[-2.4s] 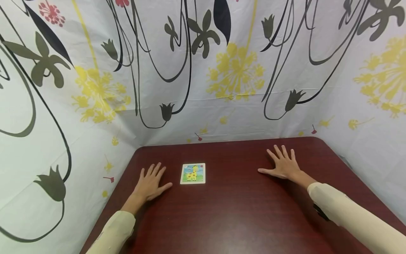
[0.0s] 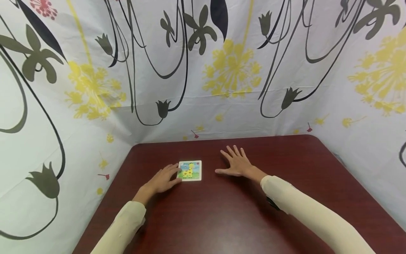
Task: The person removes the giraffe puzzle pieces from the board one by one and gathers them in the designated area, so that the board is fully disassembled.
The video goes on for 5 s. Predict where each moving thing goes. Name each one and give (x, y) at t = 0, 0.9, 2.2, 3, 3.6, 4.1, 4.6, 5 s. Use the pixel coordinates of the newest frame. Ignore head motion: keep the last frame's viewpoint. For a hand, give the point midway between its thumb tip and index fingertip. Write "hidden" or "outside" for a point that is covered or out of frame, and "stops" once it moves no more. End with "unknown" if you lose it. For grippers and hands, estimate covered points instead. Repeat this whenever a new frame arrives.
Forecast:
light blue sky corner puzzle piece: (183, 164) (183, 164) (183, 164) (184, 166) (185, 166) (187, 162) (203, 158) (208, 159)
right hand: (223, 161) (201, 162) (190, 166) (190, 167) (190, 166) (193, 160) (209, 156) (214, 157)

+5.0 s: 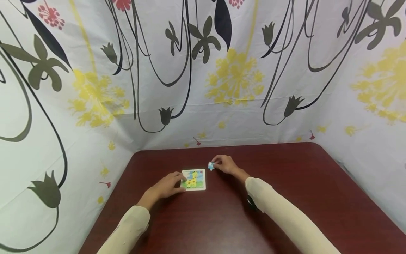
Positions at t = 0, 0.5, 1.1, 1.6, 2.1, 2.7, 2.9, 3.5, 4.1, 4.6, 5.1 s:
blue and yellow giraffe head puzzle piece: (193, 173) (193, 173) (193, 173) (193, 173) (191, 174) (191, 173) (192, 173) (195, 171) (210, 164) (220, 164) (221, 166)
right hand: (217, 164) (218, 164) (209, 165) (197, 172) (194, 176) (194, 175) (194, 174) (197, 168) (213, 161) (223, 161) (225, 163)

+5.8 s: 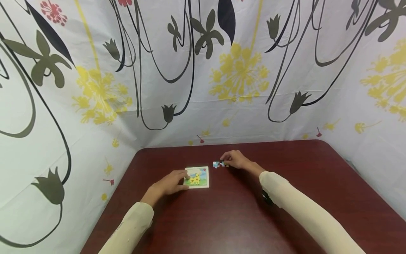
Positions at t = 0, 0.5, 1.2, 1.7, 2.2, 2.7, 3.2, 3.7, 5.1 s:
blue corner puzzle piece with red mark: (204, 170) (204, 170) (204, 170) (203, 171) (204, 171) (203, 169) (216, 163) (229, 158) (237, 164)
right hand: (226, 161) (219, 165) (207, 170) (205, 173) (205, 174) (206, 167) (218, 160) (232, 156) (240, 161)

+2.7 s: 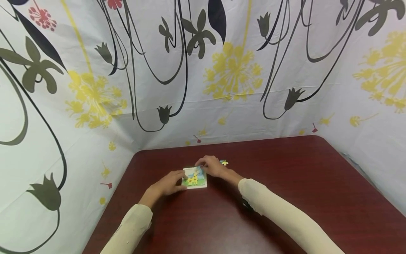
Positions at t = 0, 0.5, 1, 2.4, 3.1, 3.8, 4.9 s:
blue corner puzzle piece with red mark: (200, 169) (213, 163) (225, 157) (234, 162) stops
right hand: (202, 166) (215, 159) (228, 154) (236, 159) (225, 160) (205, 167) (192, 178)

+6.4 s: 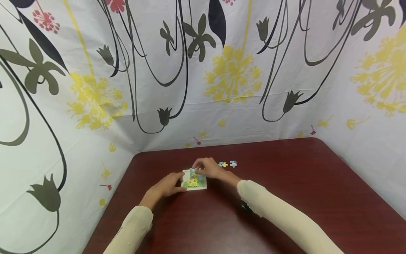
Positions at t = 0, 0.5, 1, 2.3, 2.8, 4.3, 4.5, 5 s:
blue, green and yellow edge puzzle piece: (193, 172) (207, 167) (213, 171) stops
right hand: (198, 171) (211, 167) (218, 170) (211, 171) (202, 174) (197, 178) stops

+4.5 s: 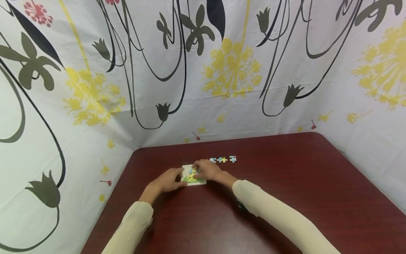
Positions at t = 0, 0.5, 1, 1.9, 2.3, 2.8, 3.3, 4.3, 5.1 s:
yellow giraffe body puzzle piece: (193, 172) (194, 172) (193, 171) (214, 165) (220, 167) (223, 168) (224, 169) hidden (224, 165)
right hand: (196, 173) (197, 172) (196, 170) (217, 162) (225, 162) (227, 163) (227, 164) (206, 170) (202, 172)

